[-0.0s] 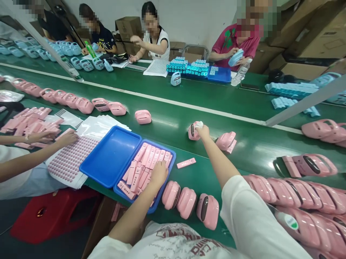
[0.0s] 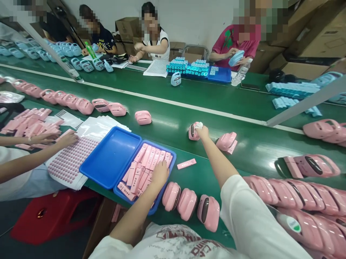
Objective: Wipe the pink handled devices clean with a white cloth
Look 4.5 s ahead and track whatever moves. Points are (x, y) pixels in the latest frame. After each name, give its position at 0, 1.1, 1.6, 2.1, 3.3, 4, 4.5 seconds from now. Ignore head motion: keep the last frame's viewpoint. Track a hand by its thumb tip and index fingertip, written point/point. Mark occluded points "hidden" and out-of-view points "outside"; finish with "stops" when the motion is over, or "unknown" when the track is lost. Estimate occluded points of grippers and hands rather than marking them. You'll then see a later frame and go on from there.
pink handled device: (194, 132) (217, 152) stops
white cloth: (199, 125) (191, 187) (234, 201) (245, 241) (223, 211) (224, 209) (224, 215)
slim pink stick with buttons: hidden hidden (199, 213) (217, 244) (198, 215) (202, 218) (199, 216)
left hand: (167, 169)/(167, 163) (186, 200)/(186, 183) (198, 227)/(200, 203) outside/(214, 237) (201, 233)/(196, 207) (200, 239)/(201, 201) (206, 237)/(201, 198)
right hand: (195, 126)/(196, 127) (186, 209)/(179, 191) (226, 228)/(215, 204) (264, 247)/(228, 211) (231, 205)/(220, 199) (222, 215)/(211, 198) (214, 222)/(208, 197)

